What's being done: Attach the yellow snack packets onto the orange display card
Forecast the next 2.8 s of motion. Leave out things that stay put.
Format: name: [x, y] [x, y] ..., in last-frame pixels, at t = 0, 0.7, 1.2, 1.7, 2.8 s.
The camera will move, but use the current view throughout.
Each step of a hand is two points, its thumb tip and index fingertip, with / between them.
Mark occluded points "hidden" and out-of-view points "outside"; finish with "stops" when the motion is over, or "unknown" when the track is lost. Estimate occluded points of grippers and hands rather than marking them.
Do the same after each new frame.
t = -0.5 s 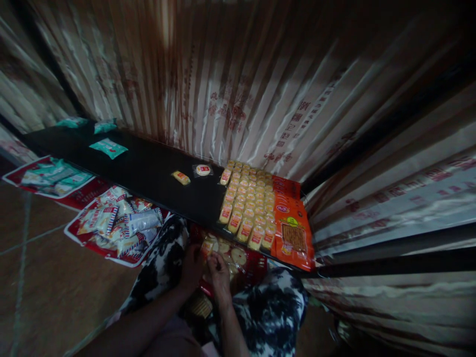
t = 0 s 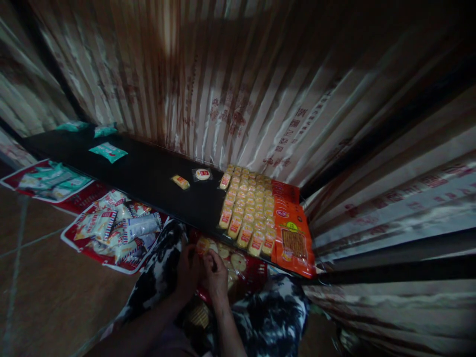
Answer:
yellow snack packet with red label: [202, 248] [202, 222] [206, 211] [208, 203] [218, 187]
left hand: [196, 254]/[196, 248] [197, 228]/[197, 225] [200, 216]/[200, 212] [204, 207]/[205, 203] [215, 191]/[218, 189]
right hand: [205, 256]/[205, 250] [208, 231]/[206, 224] [210, 221]/[207, 212] [211, 213]/[209, 203] [215, 194]/[214, 188]

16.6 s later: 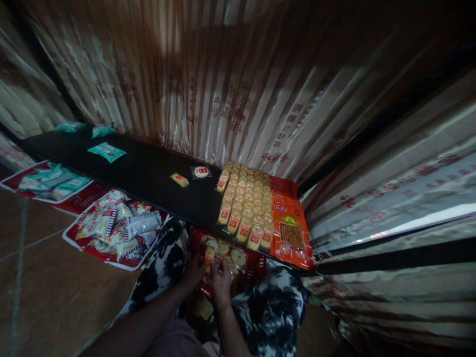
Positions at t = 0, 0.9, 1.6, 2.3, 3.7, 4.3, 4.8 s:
yellow snack packet with red label: [209, 257] [212, 247] [206, 220] [209, 202] hidden hidden hidden
left hand: [206, 263]/[206, 262] [198, 255]/[198, 248] [201, 231]/[201, 227] [206, 211]/[207, 206] unknown
right hand: [213, 261]/[215, 257] [207, 253]/[207, 250] [209, 231]/[208, 226] [210, 212]/[209, 205] unknown

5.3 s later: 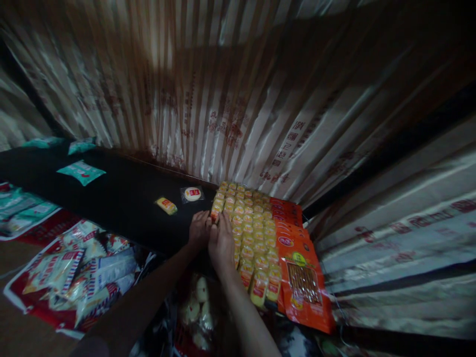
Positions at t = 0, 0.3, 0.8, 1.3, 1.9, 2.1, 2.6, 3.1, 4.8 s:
left hand: [209, 219]/[214, 218] [209, 207]/[212, 202] [217, 207]/[221, 200] [215, 195]/[218, 193] [210, 198]/[213, 195] [208, 205]/[213, 202] [201, 230]/[205, 223] [191, 285]/[201, 277] unknown
right hand: [215, 226]/[217, 212] [236, 217]/[240, 207] [237, 219]/[240, 210] [238, 219]/[240, 211] [241, 218]/[241, 212] [241, 221]/[241, 215] [240, 238]/[237, 230] [216, 322]/[206, 306] unknown

